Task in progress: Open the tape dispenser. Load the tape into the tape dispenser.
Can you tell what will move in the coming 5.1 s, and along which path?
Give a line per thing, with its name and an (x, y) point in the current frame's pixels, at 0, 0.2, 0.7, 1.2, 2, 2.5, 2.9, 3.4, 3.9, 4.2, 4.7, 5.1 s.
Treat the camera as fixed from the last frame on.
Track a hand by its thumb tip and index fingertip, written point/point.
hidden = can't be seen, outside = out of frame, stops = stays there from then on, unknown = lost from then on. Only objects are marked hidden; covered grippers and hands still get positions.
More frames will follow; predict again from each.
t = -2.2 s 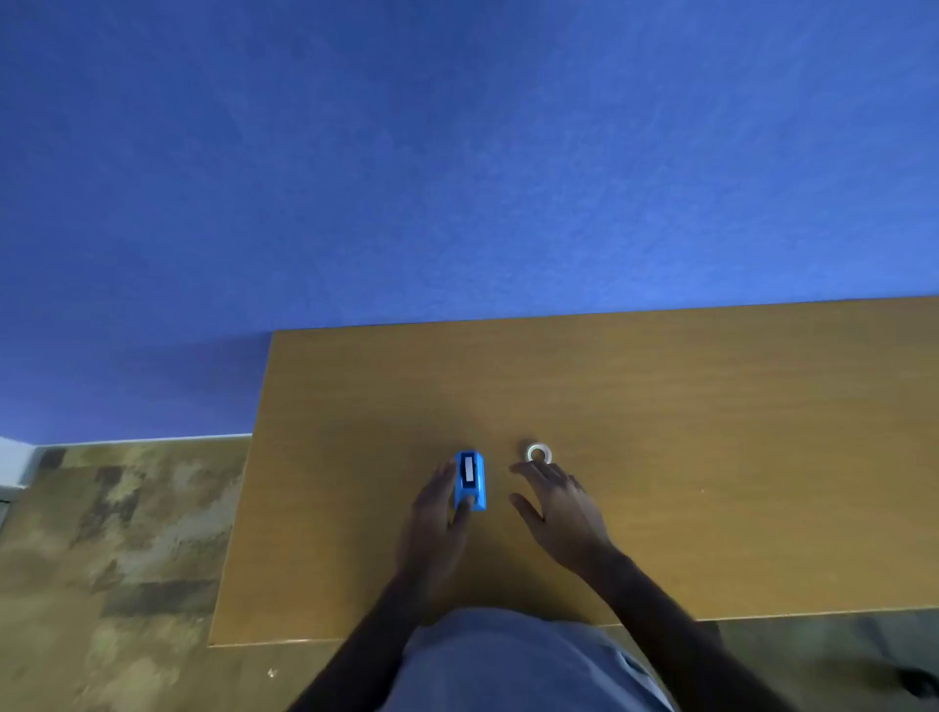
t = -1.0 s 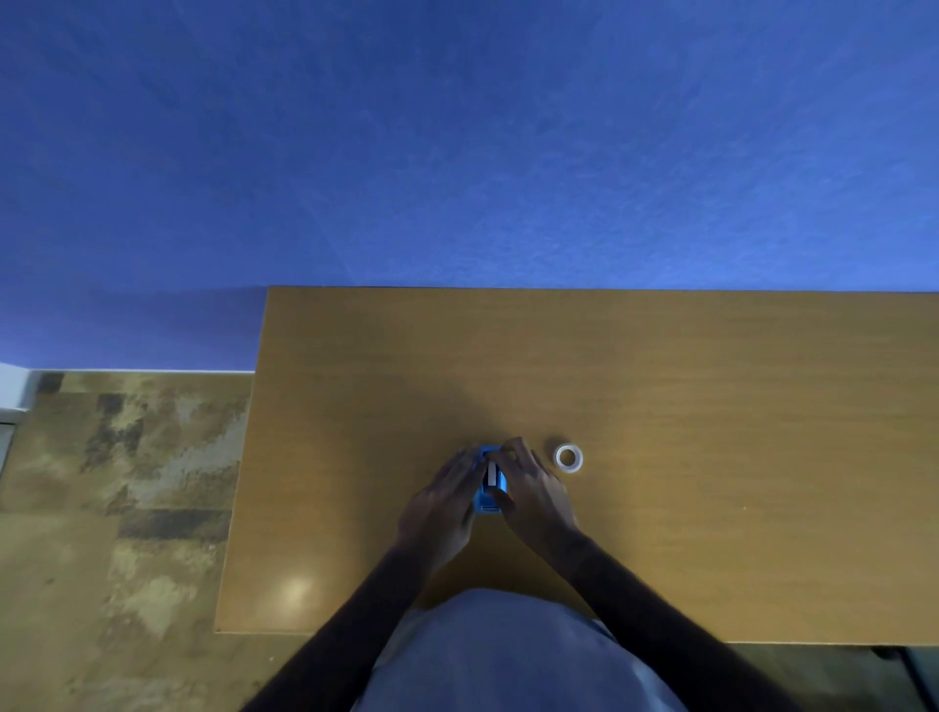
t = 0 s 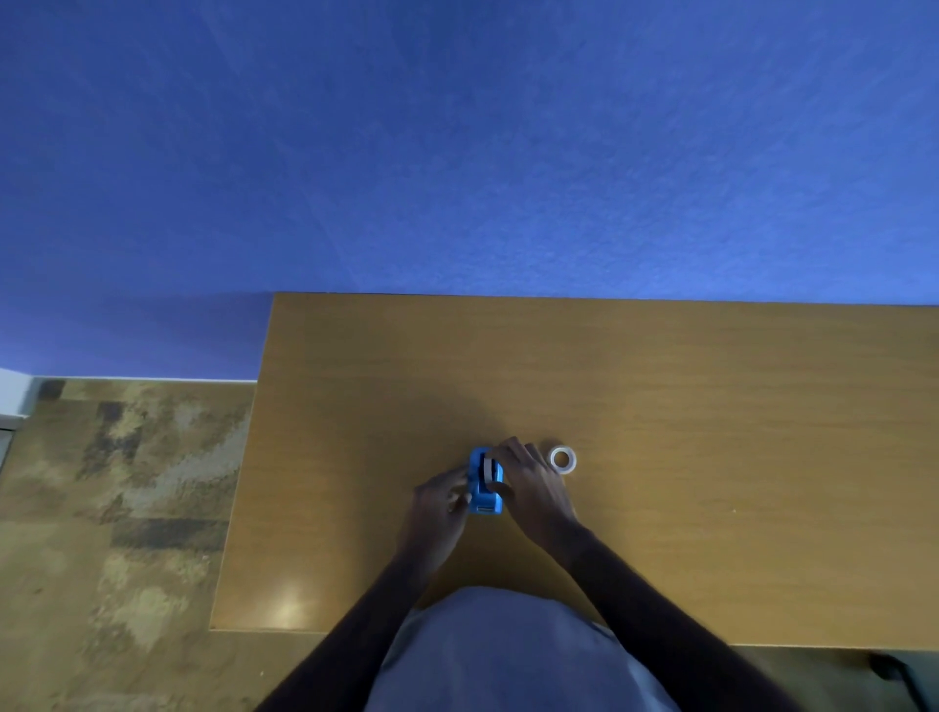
clear tape roll: (489, 470) (487, 467) (502, 496) (523, 543) (553, 562) (594, 537) (582, 520) (572, 514) stops
clear tape roll: (562, 460) (562, 460) (562, 460) (562, 460) (562, 460) (562, 460) (562, 460) (562, 460) (562, 460) (562, 462) (550, 466) (552, 508)
black tape dispenser spindle: (486, 471) (484, 468) (494, 495) (517, 548) (529, 565) (498, 527) (494, 503) (498, 479) (495, 462) (491, 465) (491, 487) (488, 508)
left hand: (459, 496)/(474, 466) (460, 495)/(475, 468) (483, 508)/(492, 483) (504, 561)/(512, 537) (527, 581)/(525, 550) (494, 541)/(492, 520) (493, 518)/(488, 499) (499, 497)/(492, 477) (492, 478)/(492, 458) (489, 482)/(487, 462) (493, 499)/(492, 484) (489, 525)/(487, 501)
right hand: (492, 490)/(490, 461) (489, 487)/(486, 456) (500, 519)/(502, 490) (528, 579)/(535, 556) (562, 594)/(560, 591) (586, 553)/(597, 528) (579, 532)/(587, 516) (566, 534)/(577, 510) (555, 479)/(568, 442) (552, 479)/(565, 449) (548, 475)/(552, 450) (553, 545)/(554, 492)

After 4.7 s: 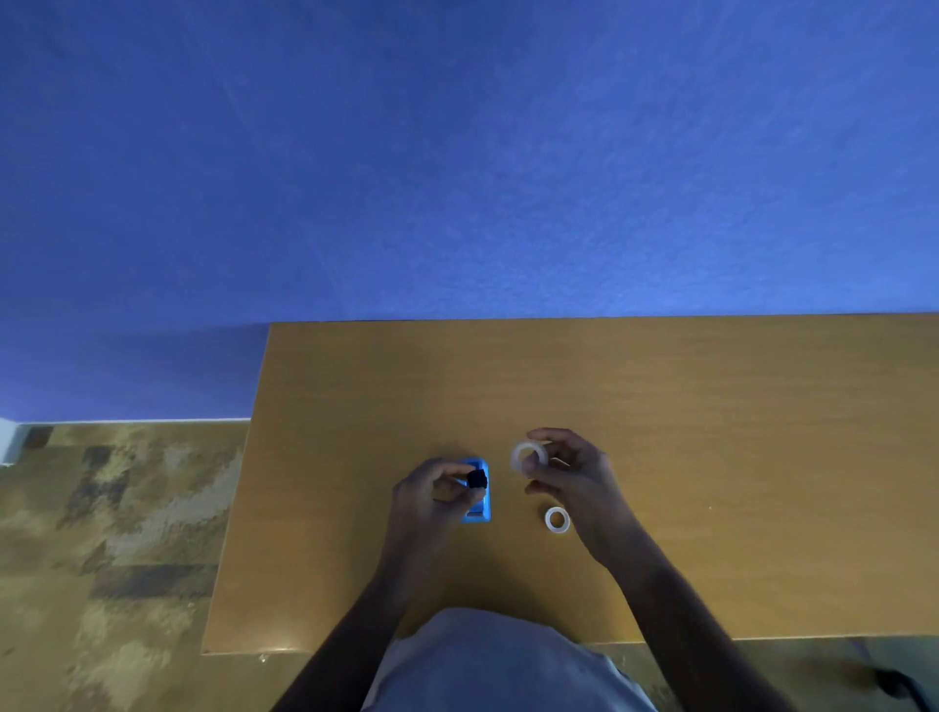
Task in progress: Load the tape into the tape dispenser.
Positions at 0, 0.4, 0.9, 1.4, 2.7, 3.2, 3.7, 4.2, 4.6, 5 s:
clear tape roll: (528, 458) (528, 484) (520, 539) (505, 568) (496, 564) (485, 510) (488, 472) (484, 465) (480, 467) (474, 468)
black tape dispenser spindle: (475, 479) (471, 492) (491, 550) (492, 577) (502, 570) (491, 512) (489, 473) (480, 463) (475, 465) (469, 466)
left hand: (478, 491)/(476, 474) (472, 506)/(469, 482) (490, 558)/(492, 535) (491, 586)/(493, 557) (482, 564)/(491, 545) (470, 515)/(475, 501) (472, 479)/(481, 463) (472, 472)/(477, 457) (466, 476)/(476, 456) (464, 478)/(469, 462)
right hand: (527, 466)/(530, 444) (529, 515)/(529, 471) (538, 556)/(519, 523) (509, 600)/(509, 546) (497, 585)/(500, 554) (491, 531)/(501, 500) (502, 482)/(500, 465) (493, 477)/(492, 459) (492, 479)/(488, 466) (482, 478)/(482, 465)

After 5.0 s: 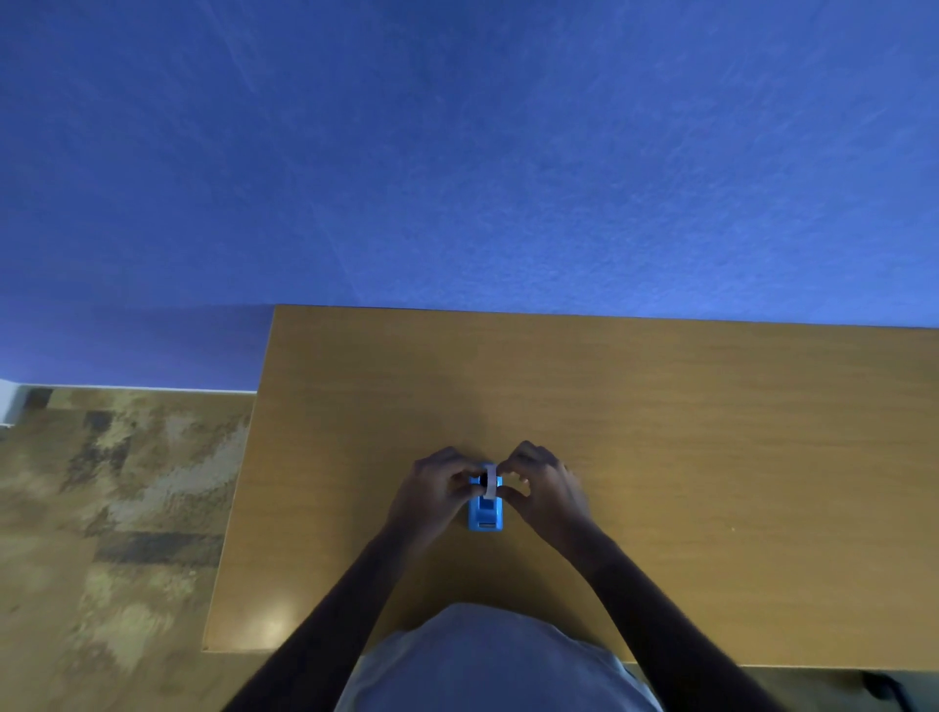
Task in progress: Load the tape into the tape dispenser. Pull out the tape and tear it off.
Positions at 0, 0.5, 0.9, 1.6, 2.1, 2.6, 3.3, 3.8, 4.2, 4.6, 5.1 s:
left hand: (479, 492)/(485, 474) (481, 492)/(481, 482) (480, 491)/(477, 481) (474, 489)/(474, 483) (461, 500)/(473, 476) (465, 509)/(485, 479) (481, 509)/(482, 476) (483, 519)/(485, 462) (479, 542)/(473, 460) stops
right hand: (498, 491)/(498, 478) (497, 494)/(498, 479) (497, 490)/(499, 481) (505, 492)/(505, 491) (513, 504)/(509, 502) (504, 524)/(501, 517) (495, 506)/(496, 502) (498, 502)/(500, 508) (496, 508)/(498, 512) (497, 511)/(500, 518) (503, 533)/(502, 536)

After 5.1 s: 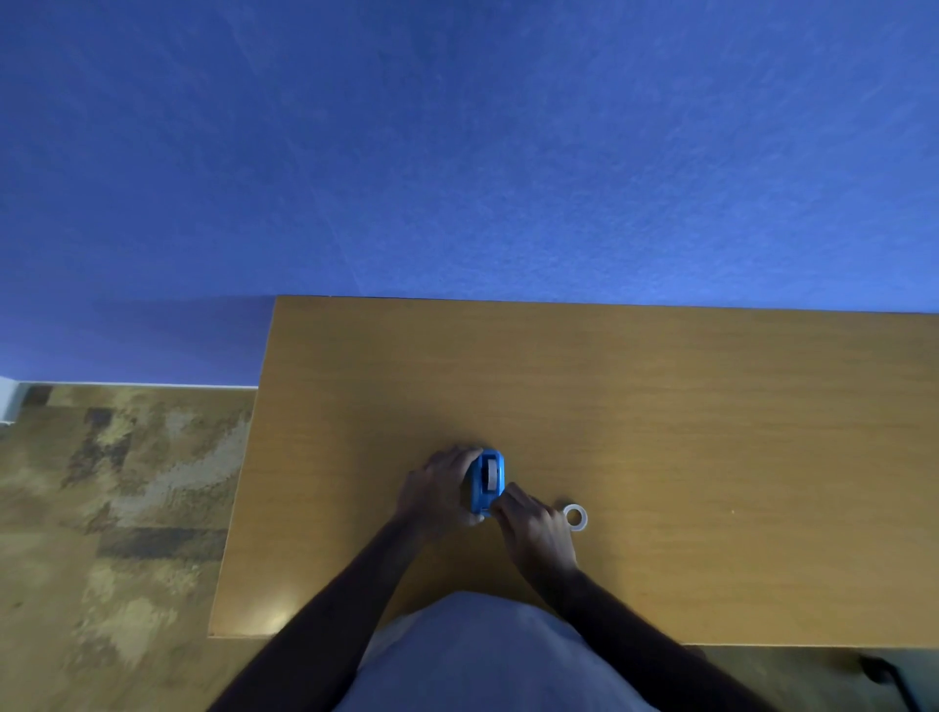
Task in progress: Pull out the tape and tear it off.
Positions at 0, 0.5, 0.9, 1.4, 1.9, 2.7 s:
left hand: (485, 519)/(482, 447) (488, 520)/(482, 452) (487, 523)/(481, 450) (502, 506)/(480, 454) stops

